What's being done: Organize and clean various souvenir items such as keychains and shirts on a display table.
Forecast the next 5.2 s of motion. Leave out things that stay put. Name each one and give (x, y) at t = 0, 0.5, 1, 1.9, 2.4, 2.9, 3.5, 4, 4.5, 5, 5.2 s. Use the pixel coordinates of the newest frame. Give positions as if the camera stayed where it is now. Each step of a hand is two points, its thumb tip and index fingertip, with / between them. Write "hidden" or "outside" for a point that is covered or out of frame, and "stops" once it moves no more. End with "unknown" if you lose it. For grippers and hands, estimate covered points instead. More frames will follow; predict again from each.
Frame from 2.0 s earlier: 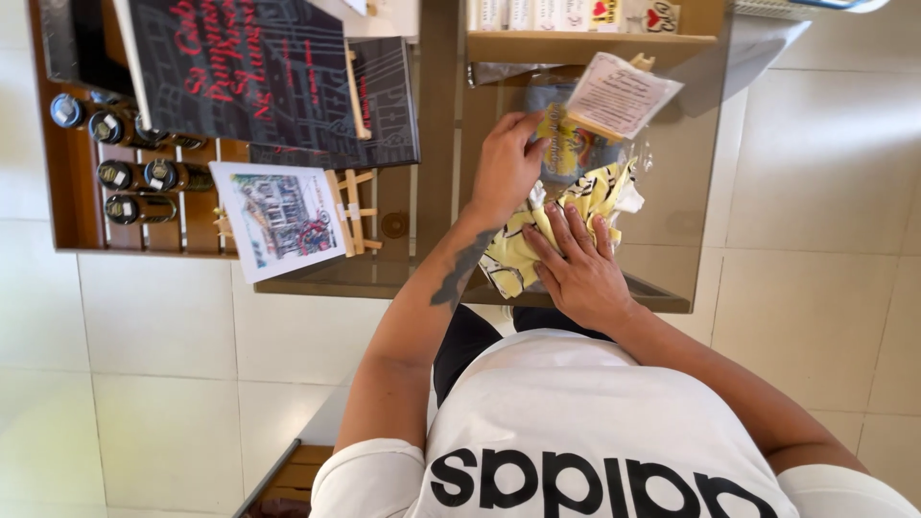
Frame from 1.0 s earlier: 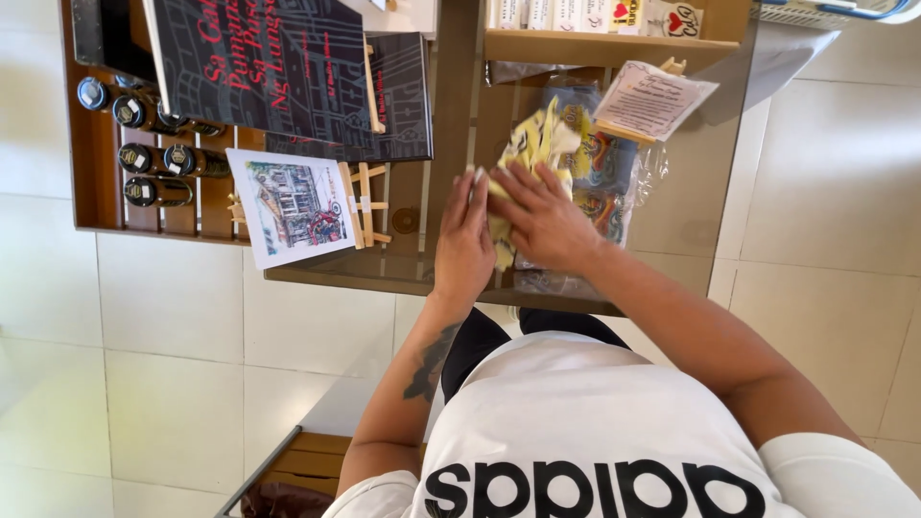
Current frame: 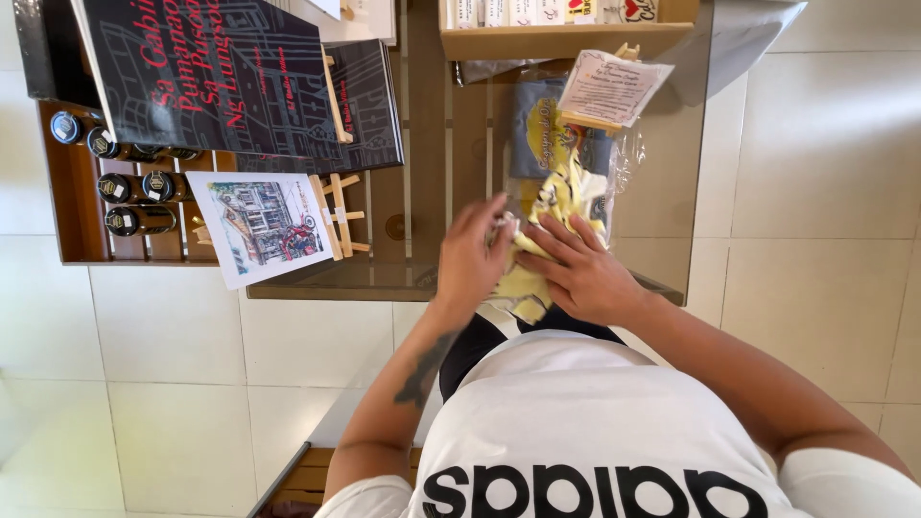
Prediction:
yellow patterned cleaning cloth: (554, 230) (619, 217) (613, 175) (638, 157) (594, 165) (608, 185) (636, 175) (595, 235) (472, 209) (460, 141) (451, 99)
small wooden easel with text sign: (613, 89) (608, 89) (593, 128) (578, 156) (586, 146) (591, 153) (581, 152) (588, 146) stops
left hand: (514, 226)/(507, 195) (567, 134)/(556, 112) (559, 174)/(555, 163) (555, 189)/(546, 175) (547, 190)/(549, 176) (553, 192)/(549, 177) (554, 190)/(547, 174) (537, 228)/(537, 212) (457, 248)/(447, 208) (464, 159)/(456, 132) (470, 123)/(459, 96)
right hand: (551, 278)/(518, 254) (580, 244)/(588, 226) (612, 193)/(620, 157) (646, 175)/(650, 148) (595, 184)/(592, 162) (616, 203)/(610, 184) (645, 186)/(646, 162) (574, 283)/(566, 244) (469, 250)/(455, 218) (480, 187)/(458, 145) (460, 165)/(461, 108)

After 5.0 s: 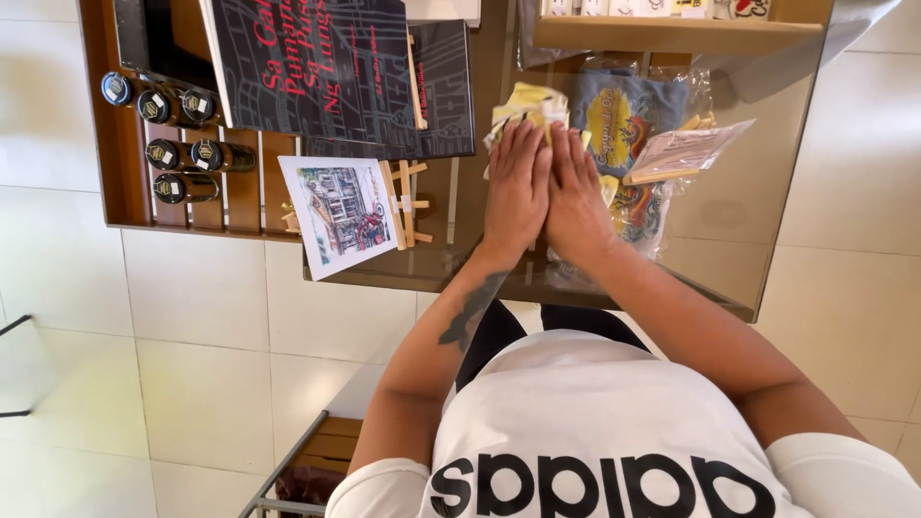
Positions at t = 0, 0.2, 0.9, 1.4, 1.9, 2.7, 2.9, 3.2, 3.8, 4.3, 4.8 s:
yellow patterned cleaning cloth: (544, 137) (538, 90) (557, 234) (548, 176) (675, 241) (731, 177) (725, 194) (678, 240) (516, 247) (478, 219) (480, 215)
small wooden easel with text sign: (684, 152) (684, 152) (684, 152) (684, 152) (684, 152) (720, 105) stops
left hand: (549, 156)/(542, 127) (557, 118)/(545, 87) (565, 272)/(546, 228) (561, 203)/(538, 169) (634, 238)/(625, 199) (683, 182)/(679, 139) (674, 200)/(670, 156) (629, 250)/(639, 212) (432, 289)/(418, 276) (378, 268)/(358, 250) (315, 235)/(293, 203)
right hand: (558, 186)/(540, 140) (537, 160)/(548, 101) (562, 282)/(545, 243) (556, 222)/(540, 186) (677, 258)/(656, 234) (735, 178)/(714, 159) (729, 200)/(707, 179) (658, 263)/(646, 230) (491, 265)/(487, 236) (448, 225)/(430, 205) (427, 218)/(425, 206)

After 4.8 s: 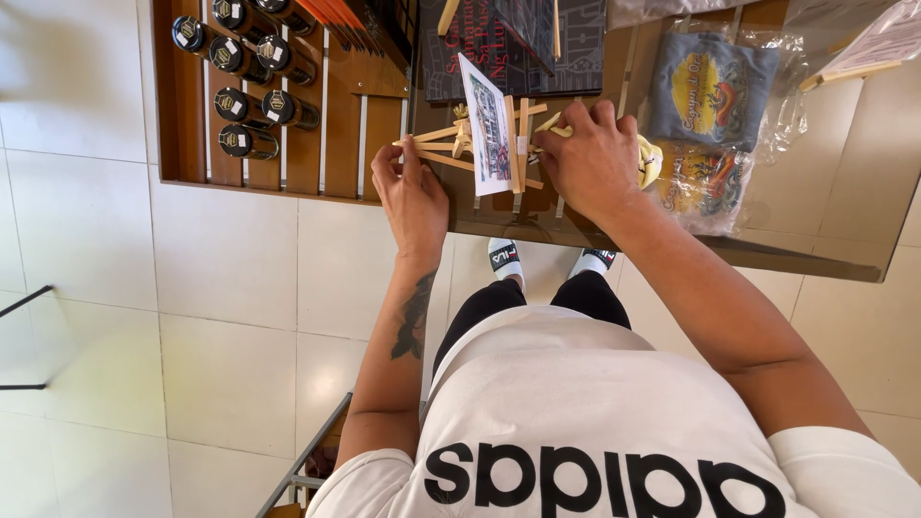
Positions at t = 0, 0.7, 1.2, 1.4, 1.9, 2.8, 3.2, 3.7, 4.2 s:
yellow patterned cleaning cloth: (607, 151) (633, 188) (669, 220) (687, 233) (736, 243) (817, 189) (838, 158) (769, 212) (641, 160)
wooden easel with art print: (489, 132) (523, 159) (568, 177) (594, 187) (670, 174) (738, 92) (751, 56) (753, 67) (753, 67)
left hand: (427, 169)/(412, 132) (484, 183)/(481, 147) (527, 189)/(531, 156) (549, 193)/(557, 159) (617, 172)/(635, 137) (684, 94)/(710, 49) (687, 82)/(719, 18) (672, 195)/(685, 158) (596, 197)/(616, 145)
right hand: (547, 155)/(544, 143) (574, 188)/(573, 173) (610, 211)/(612, 196) (627, 225)/(629, 209) (682, 223)/(686, 210) (751, 158)/(759, 143) (776, 132)/(779, 109) (725, 242)/(739, 199) (603, 187)/(604, 148)

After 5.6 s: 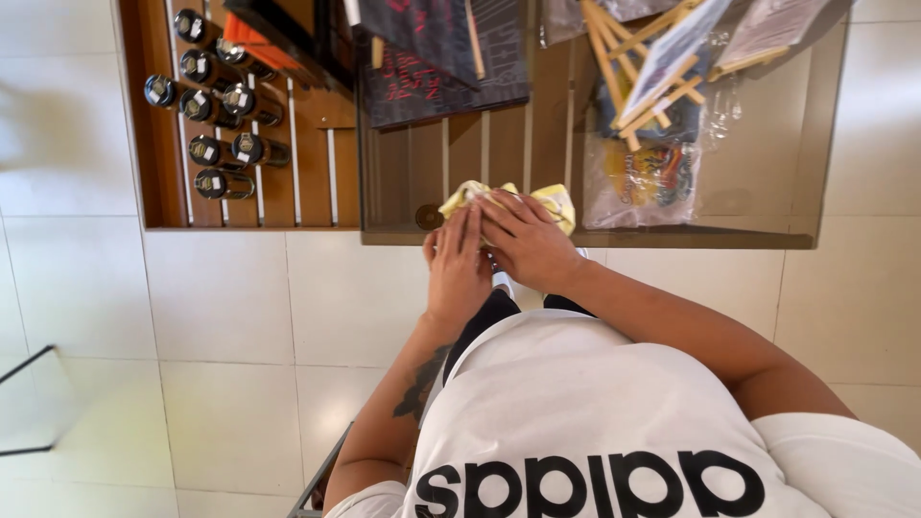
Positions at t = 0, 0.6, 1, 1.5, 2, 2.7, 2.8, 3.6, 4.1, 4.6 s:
yellow patterned cleaning cloth: (511, 209) (746, 122) (695, 159) (773, 51) (765, 27) (698, 177) (688, 176) (664, 183) (666, 187) (671, 187)
wooden easel with art print: (662, 66) (650, 57) (645, 58) (639, 60) (638, 73) (637, 68) (633, 70) (642, 83) (646, 79) (650, 76)
left hand: (485, 254)/(478, 205) (641, 133)/(621, 104) (642, 128)/(625, 116) (647, 129)/(634, 115) (647, 129)/(636, 111) (635, 125)/(622, 116) (631, 126)/(619, 117) (629, 132)/(617, 127) (624, 129)/(621, 115) (625, 131)/(616, 97)
right hand: (485, 245)/(476, 219) (745, 139)/(755, 109) (688, 180)/(676, 152) (756, 83)/(794, 42) (751, 42)/(790, 2) (707, 179)/(681, 140) (699, 180)/(671, 143) (669, 185)/(660, 140) (669, 193)/(658, 150) (681, 199)/(659, 162)

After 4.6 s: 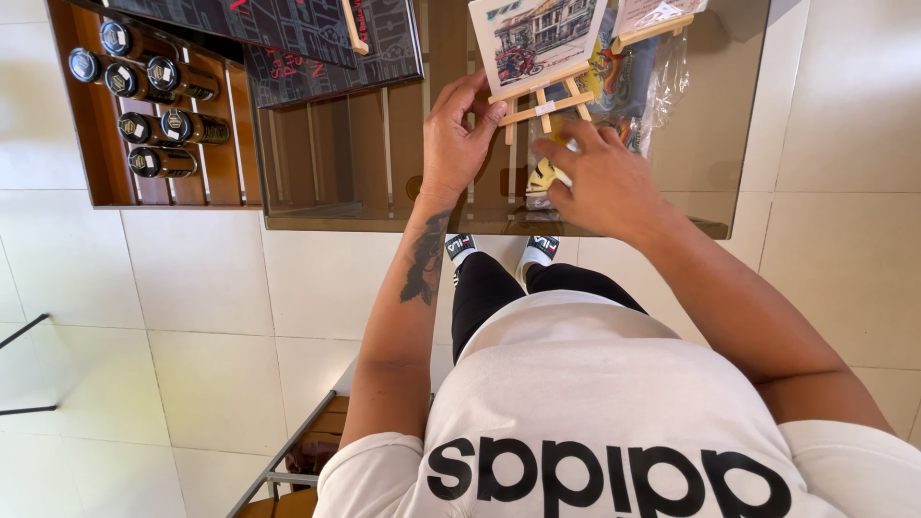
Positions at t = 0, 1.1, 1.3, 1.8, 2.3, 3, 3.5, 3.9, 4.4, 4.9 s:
yellow patterned cleaning cloth: (551, 173) (600, 55) (578, 59) (561, 171) (544, 170) (538, 177) (534, 177) (533, 176) (533, 178) (584, 165)
wooden easel with art print: (540, 48) (525, 54) (522, 53) (539, 51) (539, 50) (535, 45) (531, 40) (541, 51) (549, 53) (552, 57)
left hand: (503, 111)/(490, 73) (503, 109)/(494, 88) (502, 110)/(493, 84) (502, 110)/(493, 85) (499, 108)/(490, 83) (493, 97)/(484, 74) (489, 92)/(482, 70) (494, 108)/(490, 79) (500, 111)/(495, 84) (497, 144)/(493, 128)
right hand: (561, 186)/(540, 145) (594, 63)/(621, 21) (578, 79)/(592, 46) (570, 178)/(545, 141) (547, 182)/(536, 134) (543, 185)/(534, 142) (542, 181)/(532, 143) (541, 184)/(533, 143) (542, 186)/(533, 143) (592, 176)/(595, 124)

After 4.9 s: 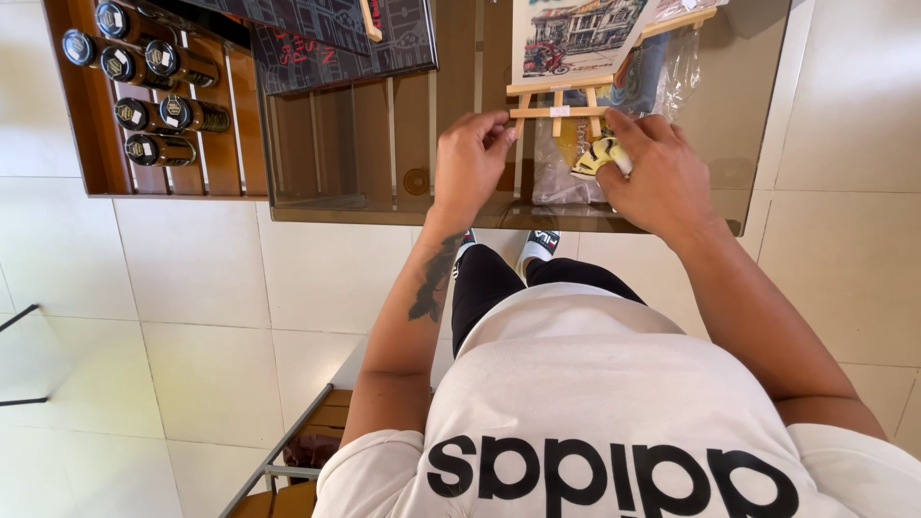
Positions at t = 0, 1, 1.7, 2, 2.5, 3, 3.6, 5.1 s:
yellow patterned cleaning cloth: (600, 158) (530, 192) (597, 210) (612, 195) (714, 158) (697, 46) (602, 189) (332, 149)
wooden easel with art print: (573, 46) (572, 51) (588, 95) (599, 80) (580, 86) (591, 64) (585, 64) (563, 67)
left hand: (512, 135)/(509, 119) (517, 109)/(518, 85) (523, 140)/(529, 117) (508, 110)/(519, 58) (487, 117)/(504, 83) (507, 102)/(518, 66) (489, 108)/(480, 55) (307, 188)/(288, 158)
right hand: (609, 169)/(613, 117) (535, 192)/(533, 138) (610, 211)/(598, 179) (628, 192)/(618, 159) (733, 133)/(727, 114) (694, 76)/(688, 46) (569, 205)/(561, 172) (306, 181)/(283, 153)

